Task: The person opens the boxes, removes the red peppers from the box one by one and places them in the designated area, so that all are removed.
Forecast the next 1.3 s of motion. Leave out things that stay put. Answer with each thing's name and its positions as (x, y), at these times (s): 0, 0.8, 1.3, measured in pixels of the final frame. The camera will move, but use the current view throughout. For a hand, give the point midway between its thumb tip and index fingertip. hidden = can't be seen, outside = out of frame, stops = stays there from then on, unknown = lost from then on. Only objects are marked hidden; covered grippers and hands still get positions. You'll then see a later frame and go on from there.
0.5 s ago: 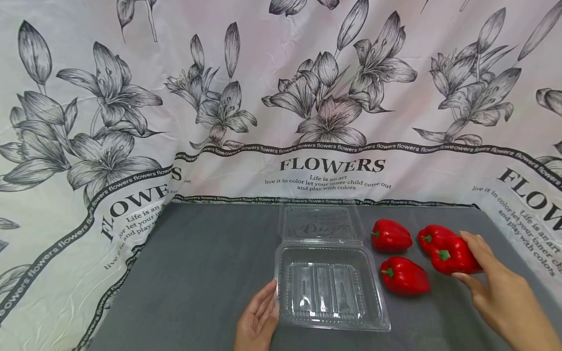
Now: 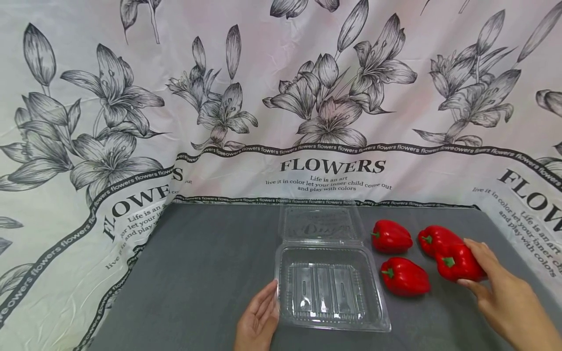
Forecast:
red bell pepper: (460, 262) (458, 276) (458, 276)
right hand: (464, 256) (460, 269) (461, 268)

